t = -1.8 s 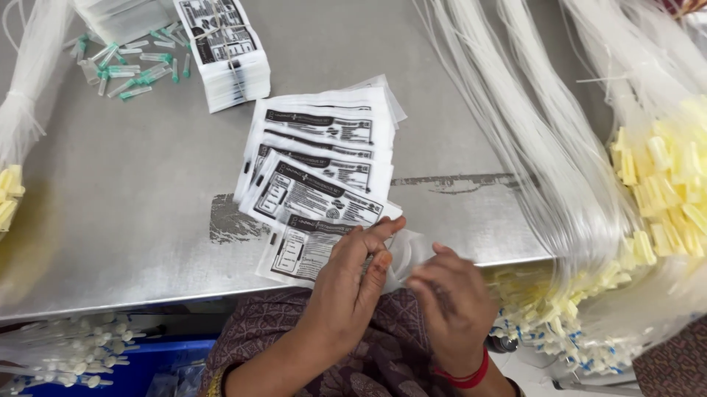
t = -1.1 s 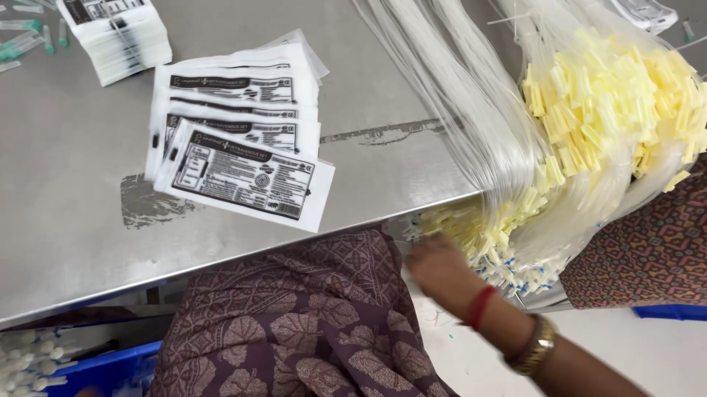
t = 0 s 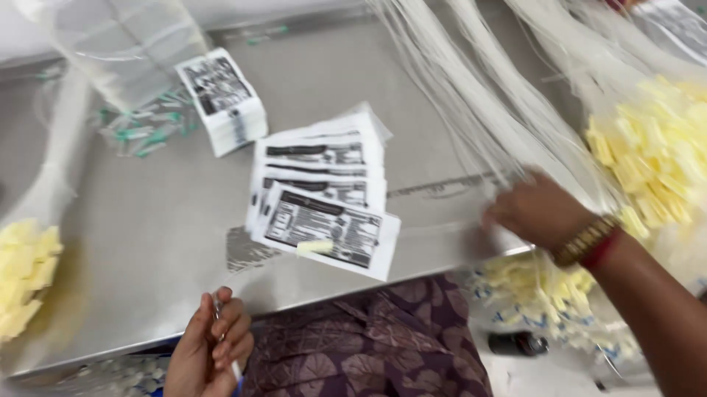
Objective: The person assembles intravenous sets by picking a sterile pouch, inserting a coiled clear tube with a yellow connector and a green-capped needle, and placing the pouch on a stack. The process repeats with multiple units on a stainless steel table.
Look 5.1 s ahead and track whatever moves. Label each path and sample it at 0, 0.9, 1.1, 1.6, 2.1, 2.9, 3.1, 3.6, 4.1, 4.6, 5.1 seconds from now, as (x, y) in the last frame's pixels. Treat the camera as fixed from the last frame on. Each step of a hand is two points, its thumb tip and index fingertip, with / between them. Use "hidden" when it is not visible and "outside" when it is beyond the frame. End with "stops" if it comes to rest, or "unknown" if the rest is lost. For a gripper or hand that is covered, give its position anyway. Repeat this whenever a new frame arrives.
printed plastic pouch: (327, 229) (327, 229) (327, 229) (327, 229) (327, 229) (327, 229) (327, 229) (295, 215) (296, 215) (293, 221) (300, 252)
clear IV tube set: (316, 247) (306, 321) (160, 286) (277, 311) (321, 306) (394, 288) (434, 223) (440, 215) (424, 209) (407, 219) (393, 229)
left hand: (226, 305)/(238, 302) (280, 390)/(278, 393) (181, 316)/(204, 325) (182, 322)/(197, 328) (306, 321)/(310, 300) (373, 345)/(385, 356) (359, 259)/(354, 261) (370, 251)/(352, 239) (354, 238)/(350, 235) (356, 241)/(356, 229) (362, 239)/(357, 239)
right hand: (477, 230)/(475, 230) (410, 222)/(401, 220) (398, 276)/(395, 282) (387, 307)/(381, 315) (340, 265)/(331, 264) (378, 273)/(362, 283) (443, 196)/(431, 200) (455, 187)/(445, 184) (433, 182)/(425, 180) (408, 191)/(406, 190) (374, 218)/(372, 201)

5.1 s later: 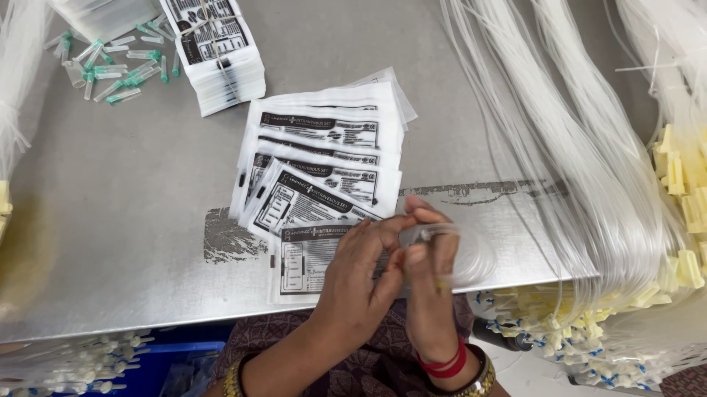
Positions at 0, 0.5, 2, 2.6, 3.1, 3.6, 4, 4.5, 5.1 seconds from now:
printed plastic pouch: (329, 260) (323, 313) hidden hidden hidden hidden hidden hidden hidden
clear IV tube set: (444, 254) (417, 289) hidden hidden hidden hidden hidden hidden hidden
clear IV tube set: hidden hidden (542, 389) (459, 263) (353, 262) (309, 346) (308, 343) (298, 352) (344, 357)
left hand: (403, 255)/(396, 254) (403, 287)/(396, 289) (401, 358)/(406, 338) (402, 374)/(423, 363) (201, 319)/(224, 321) (192, 339)/(213, 361) (278, 383)/(284, 395) outside (295, 341)/(308, 355)
right hand: (425, 241)/(420, 211) (437, 288)/(425, 259) outside/(542, 391) (501, 296)/(496, 277) (508, 242)/(497, 242) (507, 217)/(498, 213) (414, 254)/(399, 251) (449, 234)/(436, 231) (371, 322)/(368, 316)

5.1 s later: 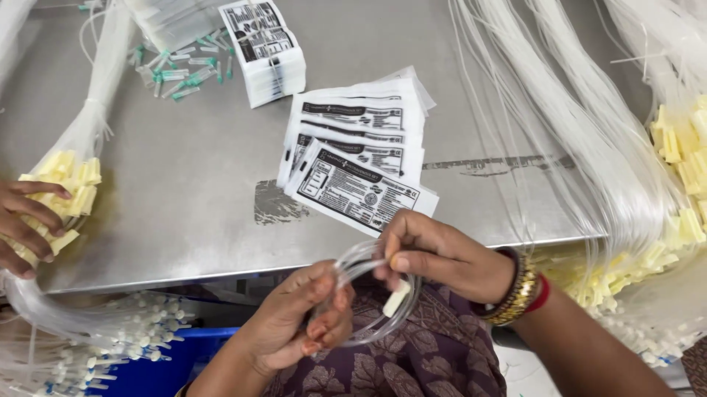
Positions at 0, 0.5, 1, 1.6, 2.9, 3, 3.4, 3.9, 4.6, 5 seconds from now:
printed plastic pouch: (362, 194) (362, 194) (362, 194) (345, 192) (354, 210) (348, 217) (347, 243) (328, 269) (255, 342) hidden
clear IV tube set: (371, 296) (377, 288) (446, 271) (509, 209) (461, 214) (456, 211) (442, 222) (402, 238) hidden hidden
left hand: (329, 284)/(339, 299) (393, 313)/(413, 284) (414, 320)/(413, 328) (419, 237)/(401, 226) (419, 219)/(420, 210) (414, 222)/(415, 207) (405, 221)/(406, 227) (390, 238)/(391, 248) (252, 348)/(245, 329) (278, 341)/(277, 323)
right hand: (395, 261)/(391, 261) (395, 252)/(378, 226) (437, 260)/(419, 273) (522, 188)/(504, 183) (443, 196)/(430, 180) (440, 198)/(424, 177) (423, 217)/(432, 176) (423, 255)/(438, 229) (381, 305)/(375, 299) (493, 290)/(491, 286)

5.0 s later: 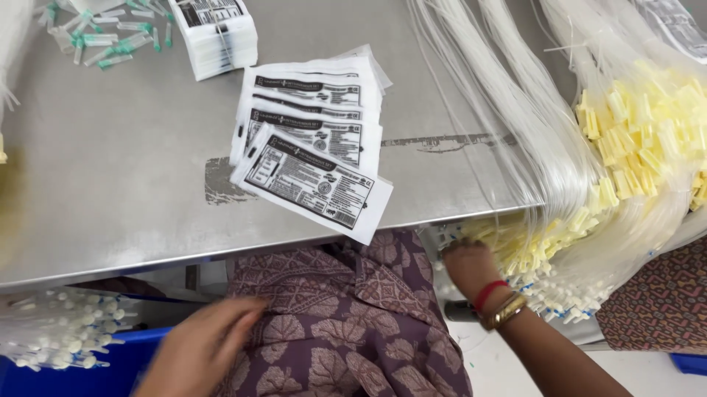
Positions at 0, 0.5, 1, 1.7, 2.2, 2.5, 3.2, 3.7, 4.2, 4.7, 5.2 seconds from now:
clear IV tube set: hidden (407, 280) (333, 222) (328, 277) (334, 307) (288, 299) (358, 263) (408, 265) (465, 177) (442, 167) (422, 178)
left hand: (257, 326)/(254, 309) (393, 286)/(390, 239) (203, 280)/(234, 281) (325, 309)/(330, 309) (323, 323)/(323, 331) (247, 258)/(267, 279) (370, 297)/(373, 252) (376, 331)/(381, 334) (388, 211)/(368, 199) (372, 192)/(371, 185) (377, 195)/(378, 187)
right hand: (460, 264)/(458, 260) (423, 290)/(408, 269) (458, 226)/(449, 225) (378, 290)/(380, 291) (396, 240)/(388, 249) (367, 310)/(356, 309) (381, 229)/(350, 211) (407, 237)/(383, 242) (482, 154)/(468, 150) (453, 143)/(439, 140) (430, 158)/(404, 156)

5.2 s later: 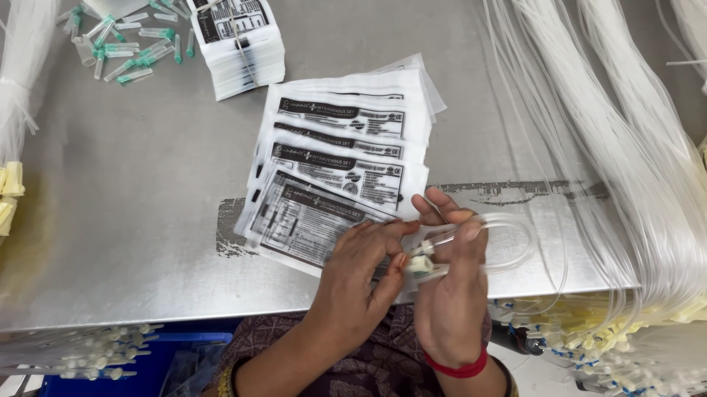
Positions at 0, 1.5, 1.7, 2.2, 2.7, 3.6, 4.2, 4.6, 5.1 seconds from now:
printed plastic pouch: (318, 228) outside outside outside hidden hidden hidden hidden hidden
clear IV tube set: hidden hidden hidden hidden hidden (377, 343) (392, 384) (307, 310) (298, 322)
left hand: (403, 259)/(405, 249) (346, 369)/(353, 366) outside/(315, 361) (264, 382)/(270, 361) unknown
right hand: (478, 226)/(443, 210) outside outside outside (497, 331)/(501, 332) (419, 336)/(405, 302) (441, 370)/(431, 348) (392, 394)/(396, 378) (393, 375)/(386, 365)

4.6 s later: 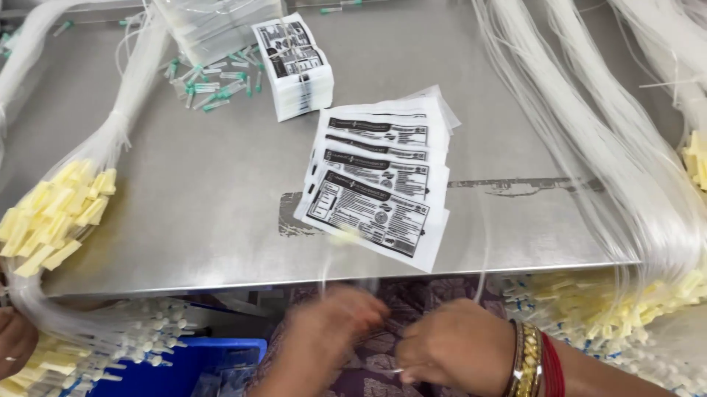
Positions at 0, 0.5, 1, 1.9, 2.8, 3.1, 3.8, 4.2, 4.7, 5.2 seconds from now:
printed plastic pouch: (372, 216) (372, 216) (372, 216) (372, 216) (359, 199) (358, 201) (361, 200) (358, 197) (357, 200) (354, 238)
clear IV tube set: (351, 276) (346, 284) (382, 285) (408, 320) (516, 227) (514, 222) (501, 212) (498, 219) (471, 222) (440, 237)
left hand: (338, 293)/(351, 307) (347, 312)/(358, 322) (370, 311)/(377, 328) (409, 347)/(431, 345) (429, 250)/(411, 237) (427, 249)/(412, 238) (414, 238)/(416, 221) (413, 237)/(410, 237) (422, 236)/(420, 236) (415, 241)/(414, 243)
right hand: (422, 351)/(425, 345) (423, 332)/(416, 331) (413, 343)/(413, 334) (428, 297)/(390, 238) (540, 199)/(529, 197) (541, 195)/(529, 190) (527, 184)/(513, 178) (505, 187)/(500, 186) (477, 196)/(465, 193) (459, 243)/(452, 196)

